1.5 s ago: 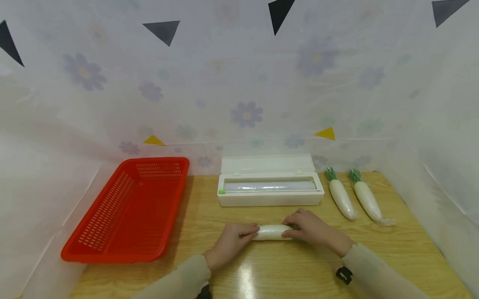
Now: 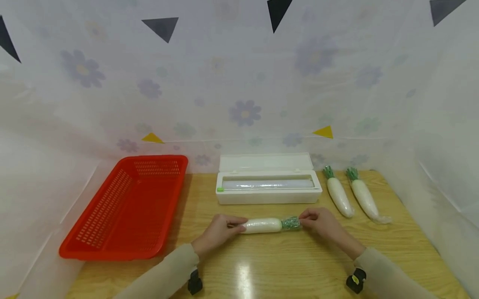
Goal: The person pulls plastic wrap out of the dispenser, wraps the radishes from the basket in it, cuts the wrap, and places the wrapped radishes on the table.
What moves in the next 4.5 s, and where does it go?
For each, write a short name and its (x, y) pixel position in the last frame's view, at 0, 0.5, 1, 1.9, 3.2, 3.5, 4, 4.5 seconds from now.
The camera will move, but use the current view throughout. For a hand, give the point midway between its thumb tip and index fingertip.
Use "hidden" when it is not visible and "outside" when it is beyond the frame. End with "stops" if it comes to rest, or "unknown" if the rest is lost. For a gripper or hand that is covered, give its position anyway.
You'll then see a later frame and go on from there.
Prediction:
plastic-wrapped white radish: (268, 225) (267, 223) (267, 223) (271, 229) (277, 247) (278, 246) (295, 240) (336, 226)
left hand: (250, 225) (249, 223) (251, 223) (255, 234) (275, 268) (280, 268) (257, 248) (241, 232)
right hand: (301, 221) (300, 218) (297, 219) (300, 214) (279, 233) (276, 235) (296, 240) (336, 222)

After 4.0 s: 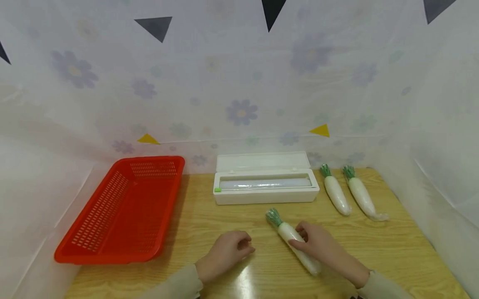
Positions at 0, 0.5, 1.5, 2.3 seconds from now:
plastic-wrapped white radish: (293, 239) (333, 224) hidden (380, 189)
left hand: (255, 248) (239, 232) (231, 229) (230, 228)
right hand: (294, 239) (334, 220) unknown

